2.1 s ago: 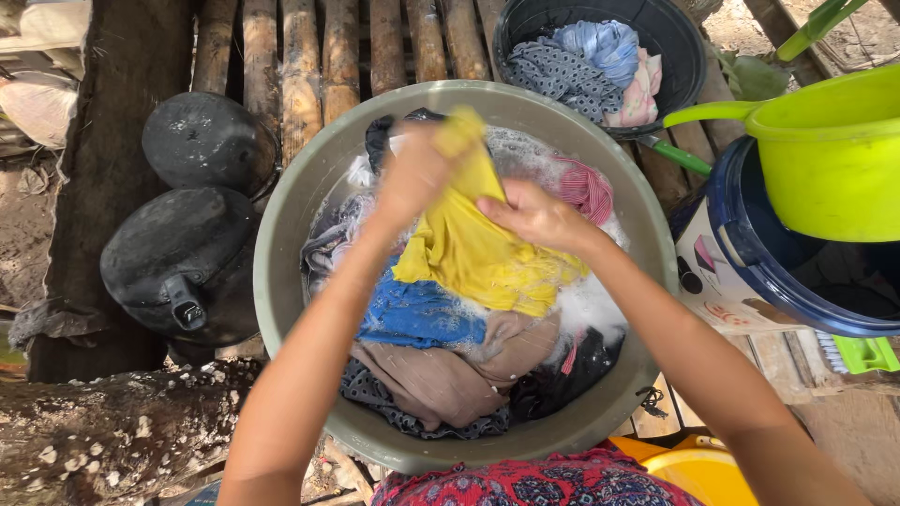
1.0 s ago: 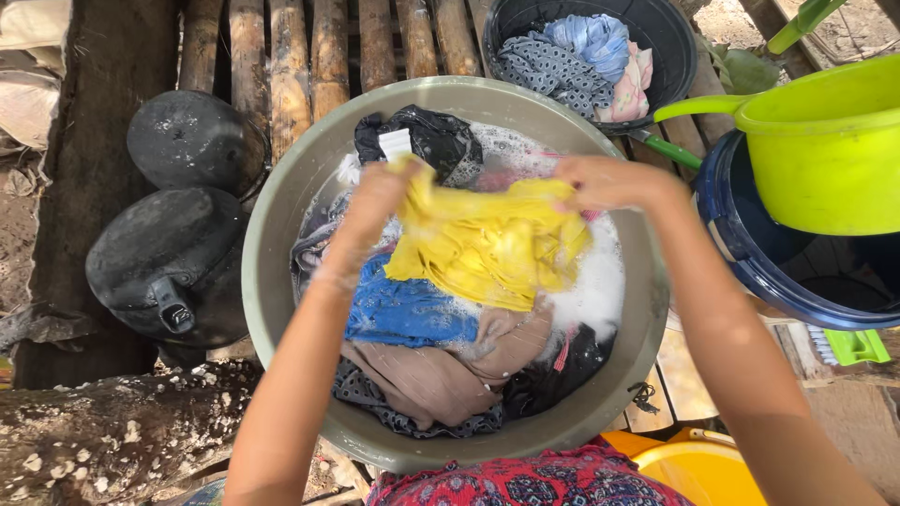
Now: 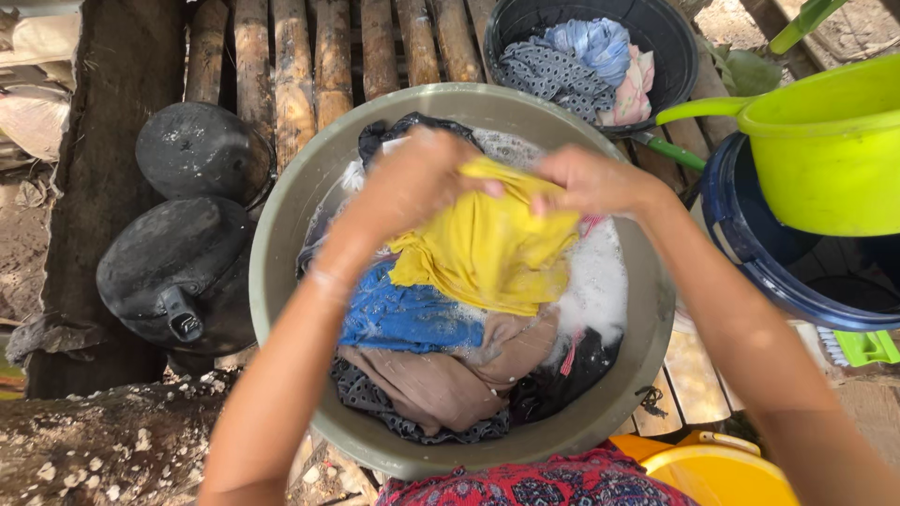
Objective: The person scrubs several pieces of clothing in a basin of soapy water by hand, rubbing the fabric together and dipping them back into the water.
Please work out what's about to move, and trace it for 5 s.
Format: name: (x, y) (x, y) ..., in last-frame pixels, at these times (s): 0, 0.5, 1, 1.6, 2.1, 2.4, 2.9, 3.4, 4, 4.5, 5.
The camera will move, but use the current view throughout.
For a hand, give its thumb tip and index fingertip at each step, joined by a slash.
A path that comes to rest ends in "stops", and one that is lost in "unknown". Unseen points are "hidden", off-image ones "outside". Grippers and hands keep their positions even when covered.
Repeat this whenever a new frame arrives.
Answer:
yellow T-shirt with red print: (485, 242) (474, 251) (462, 207) (475, 239) (469, 238) (469, 243) (474, 236) (464, 203) (491, 226) (489, 253) (500, 171)
left hand: (493, 195)/(482, 181) (474, 184)/(476, 162) (301, 103)/(335, 106) (480, 152)/(476, 154) (471, 185)/(469, 186) (474, 173)/(486, 177) (517, 174)/(489, 141) (389, 126)/(441, 117) (492, 271)/(466, 241) (443, 223)/(439, 221) (448, 208)/(437, 201)
right hand: (526, 207)/(532, 211) (489, 188)/(463, 159) (566, 185)/(563, 195) (482, 163)/(462, 144) (479, 202)/(467, 173) (460, 211)/(472, 197) (502, 157)/(500, 136) (495, 179)/(494, 114) (534, 145)/(563, 116) (494, 234)/(489, 176) (565, 91)/(521, 88)

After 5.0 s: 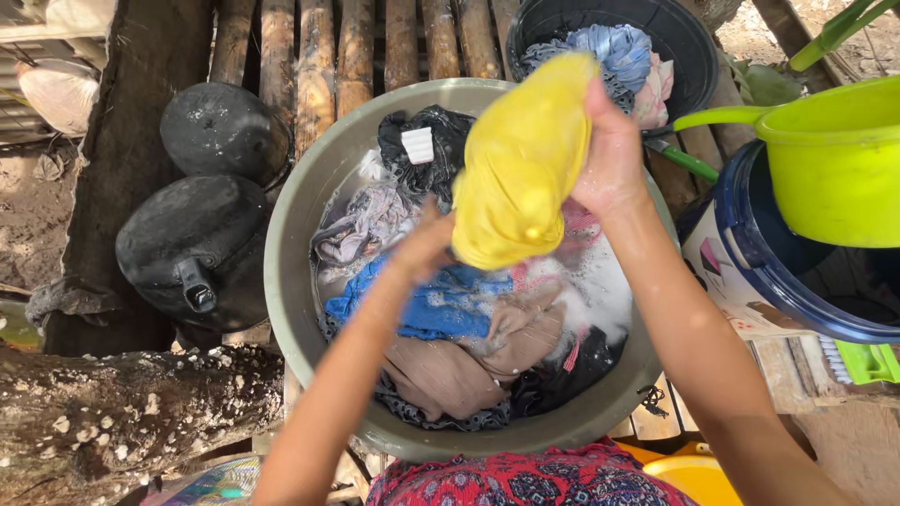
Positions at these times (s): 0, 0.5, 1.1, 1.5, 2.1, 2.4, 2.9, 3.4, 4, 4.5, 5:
yellow T-shirt with red print: (520, 166) (526, 192) (528, 137) (466, 192) (473, 202) (490, 224) (495, 237) (499, 239) (504, 210) (453, 180) (509, 215)
left hand: (466, 202)/(455, 196) (464, 192)/(491, 179) (524, 48)/(572, 45) (378, 94)/(392, 82) (396, 210)/(412, 194) (439, 237)/(453, 239) (467, 233)/(482, 222) (466, 197)/(479, 179) (424, 158)/(448, 153) (362, 137)/(384, 123) (496, 206)/(497, 204)
right hand: (589, 90)/(546, 86) (550, 197)/(554, 140) (498, 194)/(476, 166) (515, 211)/(502, 203) (572, 190)/(567, 181) (565, 186)/(563, 191) (552, 167)/(546, 156) (491, 199)/(486, 182) (550, 114)/(564, 114) (530, 176)/(549, 165) (465, 211)/(475, 206)

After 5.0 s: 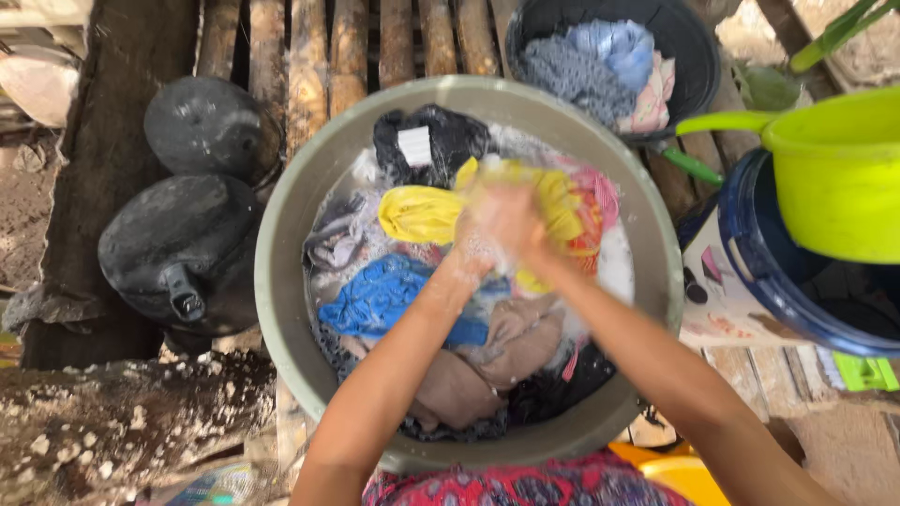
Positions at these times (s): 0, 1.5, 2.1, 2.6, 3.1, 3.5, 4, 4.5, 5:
yellow T-shirt with red print: (506, 218) (440, 178) (482, 226) (462, 185) (470, 199) (456, 218) (437, 155) (465, 212) (450, 214)
left hand: (492, 208)/(493, 206) (355, 120)/(390, 88) (453, 198)/(479, 191) (321, 148)/(350, 142) (424, 163)/(432, 153) (486, 215)/(486, 214) (401, 123)/(407, 84) (447, 169)/(471, 174) (512, 200)/(518, 216)
right hand: (462, 215)/(472, 210) (520, 222)/(519, 227) (533, 190)/(518, 184) (655, 146)/(647, 147) (530, 228)/(533, 199) (544, 183)/(529, 163) (526, 218)/(521, 203) (524, 182)/(514, 175) (505, 180)/(509, 182)

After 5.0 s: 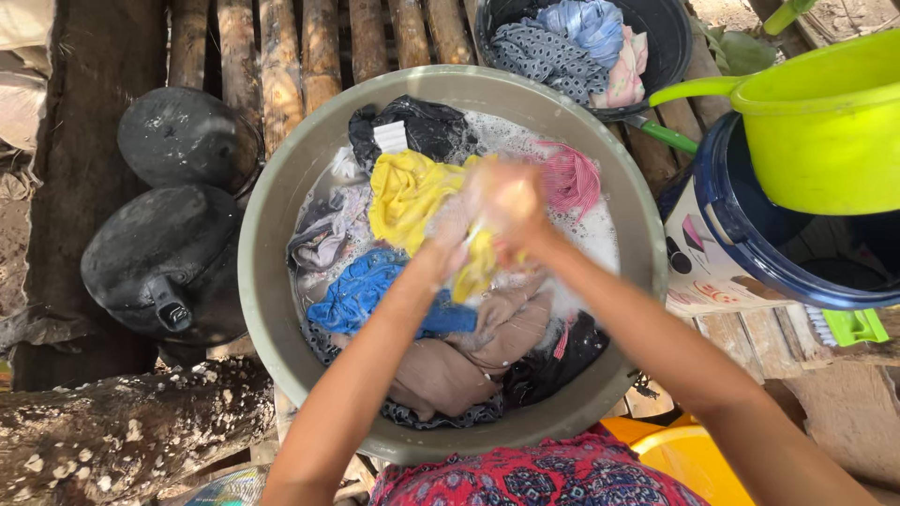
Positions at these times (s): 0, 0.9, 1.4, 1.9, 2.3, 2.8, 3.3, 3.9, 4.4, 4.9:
yellow T-shirt with red print: (436, 211) (452, 183) (437, 223) (435, 227) (452, 229) (507, 194) (437, 188) (432, 223) (460, 232) (437, 225)
left hand: (497, 193)/(505, 208) (315, 114)/(348, 101) (471, 166)/(492, 169) (476, 240)/(495, 227) (478, 188)/(500, 186) (427, 176)/(421, 197) (327, 109)/(359, 99) (507, 184)/(518, 180) (505, 181)/(499, 157) (451, 140)/(479, 139)
right hand: (488, 173)/(492, 174) (569, 156)/(553, 116) (458, 225)/(462, 205) (492, 226)/(490, 220) (514, 206)/(507, 206) (619, 144)/(620, 135) (518, 180)/(524, 167) (476, 174)/(487, 174) (499, 175)/(515, 156) (477, 174)/(473, 157)

